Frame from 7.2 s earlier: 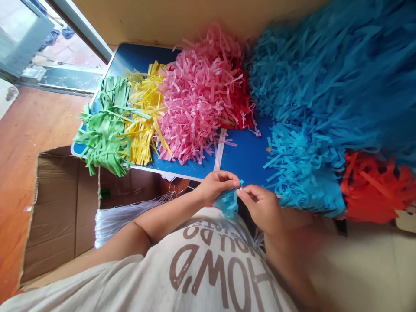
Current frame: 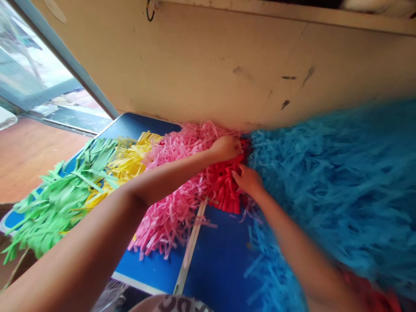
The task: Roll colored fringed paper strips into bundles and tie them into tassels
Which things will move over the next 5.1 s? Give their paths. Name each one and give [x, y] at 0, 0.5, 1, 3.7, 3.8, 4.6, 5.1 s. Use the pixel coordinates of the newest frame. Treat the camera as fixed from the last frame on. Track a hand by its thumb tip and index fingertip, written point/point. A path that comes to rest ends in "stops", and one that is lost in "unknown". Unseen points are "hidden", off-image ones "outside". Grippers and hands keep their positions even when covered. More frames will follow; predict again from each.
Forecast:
left hand: [238, 151]/[236, 151] [237, 159]/[232, 160] [242, 160]/[234, 160] [237, 159]/[233, 162] [236, 159]/[233, 162] unknown
right hand: [233, 171]/[235, 171] [230, 172]/[234, 170] [230, 172]/[234, 171] [231, 170]/[233, 172] [232, 170]/[234, 171] [223, 168]/[228, 168] [231, 174]/[230, 166]

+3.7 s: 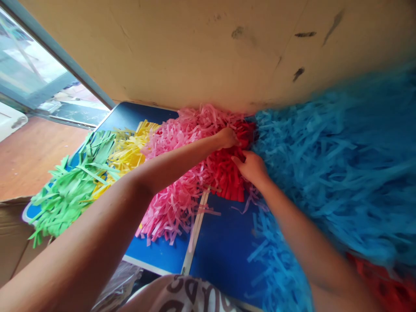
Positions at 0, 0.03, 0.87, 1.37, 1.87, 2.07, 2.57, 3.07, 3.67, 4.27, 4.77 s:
red fringed paper strip: hidden hidden hidden [222, 90] [228, 253] [233, 264] [237, 268] [213, 254] [231, 262] [220, 254] [221, 251]
right hand: [233, 157]/[236, 158] [234, 156]/[238, 157] [225, 155]/[231, 154] [231, 161]/[231, 151] [259, 259]/[255, 224] outside/[348, 306] [252, 287]/[266, 272] [230, 284]/[223, 279] [259, 304]/[254, 289] [235, 259]/[238, 260] [235, 252]/[238, 255]

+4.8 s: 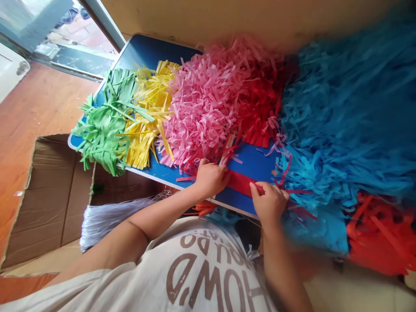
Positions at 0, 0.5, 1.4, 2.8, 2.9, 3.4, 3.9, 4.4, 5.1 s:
red fringed paper strip: [240, 183] [247, 186] [241, 179] [237, 176] [237, 175] [240, 177] stops
left hand: [227, 174]/[224, 173] [235, 181]/[234, 180] [227, 176]/[226, 176] [231, 174]/[228, 175] [228, 174]/[226, 176] [226, 172]/[223, 172] [226, 170]/[221, 171] [231, 178]/[227, 177] [229, 178]/[232, 177]
right hand: [254, 183]/[255, 186] [262, 190]/[262, 186] [255, 184]/[254, 188] [245, 178]/[244, 178] [246, 179]/[245, 181] [257, 179]/[258, 184] [257, 177]/[260, 184] [251, 180]/[250, 183] [252, 182]/[248, 183]

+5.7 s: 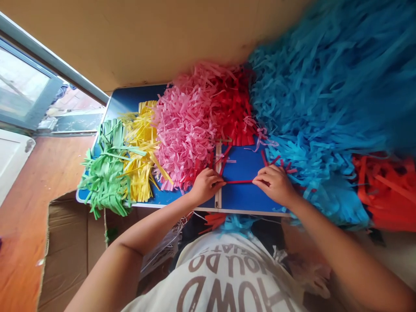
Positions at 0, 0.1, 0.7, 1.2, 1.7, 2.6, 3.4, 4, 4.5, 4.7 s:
red fringed paper strip: [239, 182] [239, 182] [244, 181] [238, 180] [259, 233] [229, 218] [214, 225] [220, 229] [216, 231] [221, 214]
left hand: [226, 182]/[223, 183] [225, 181]/[223, 183] [228, 185]/[237, 183] [235, 182]/[234, 184] [238, 211]/[241, 202] [237, 204]/[240, 202] [226, 192]/[230, 195] [236, 203]/[237, 200] [236, 210]/[238, 206] [234, 212]/[233, 207]
right hand: [254, 179]/[256, 183] [254, 179]/[256, 183] [254, 178]/[254, 180] [241, 179]/[241, 182] [239, 212]/[241, 214] [242, 198]/[248, 198] [277, 140]/[275, 137] [246, 199]/[253, 193] [242, 202]/[246, 198] [241, 204]/[243, 200]

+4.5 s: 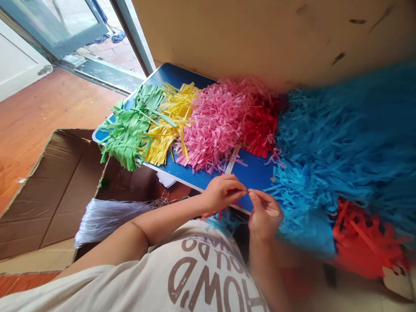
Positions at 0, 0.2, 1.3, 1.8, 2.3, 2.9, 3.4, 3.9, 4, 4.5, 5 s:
red fringed paper strip: [221, 208] [230, 196] [227, 207] [224, 213] [221, 233] [223, 240] [210, 229] [226, 226] [227, 221] stops
white string: hidden hidden hidden [249, 224] [266, 248] [300, 255] [294, 244] [259, 221] [251, 215] [238, 221] [241, 225]
left hand: [249, 195]/[247, 195] [246, 196]/[244, 193] [251, 202]/[247, 201] [240, 213]/[237, 212] [253, 243]/[252, 248] [253, 242]/[243, 240] [226, 221]/[227, 225] [242, 217]/[240, 216] [243, 203]/[240, 202] [243, 205]/[237, 203] [247, 213]/[239, 208]
right hand: [251, 193]/[253, 193] [249, 194]/[251, 193] [251, 202]/[248, 202] [261, 229]/[258, 230] [283, 260]/[278, 262] [349, 279]/[344, 278] unknown

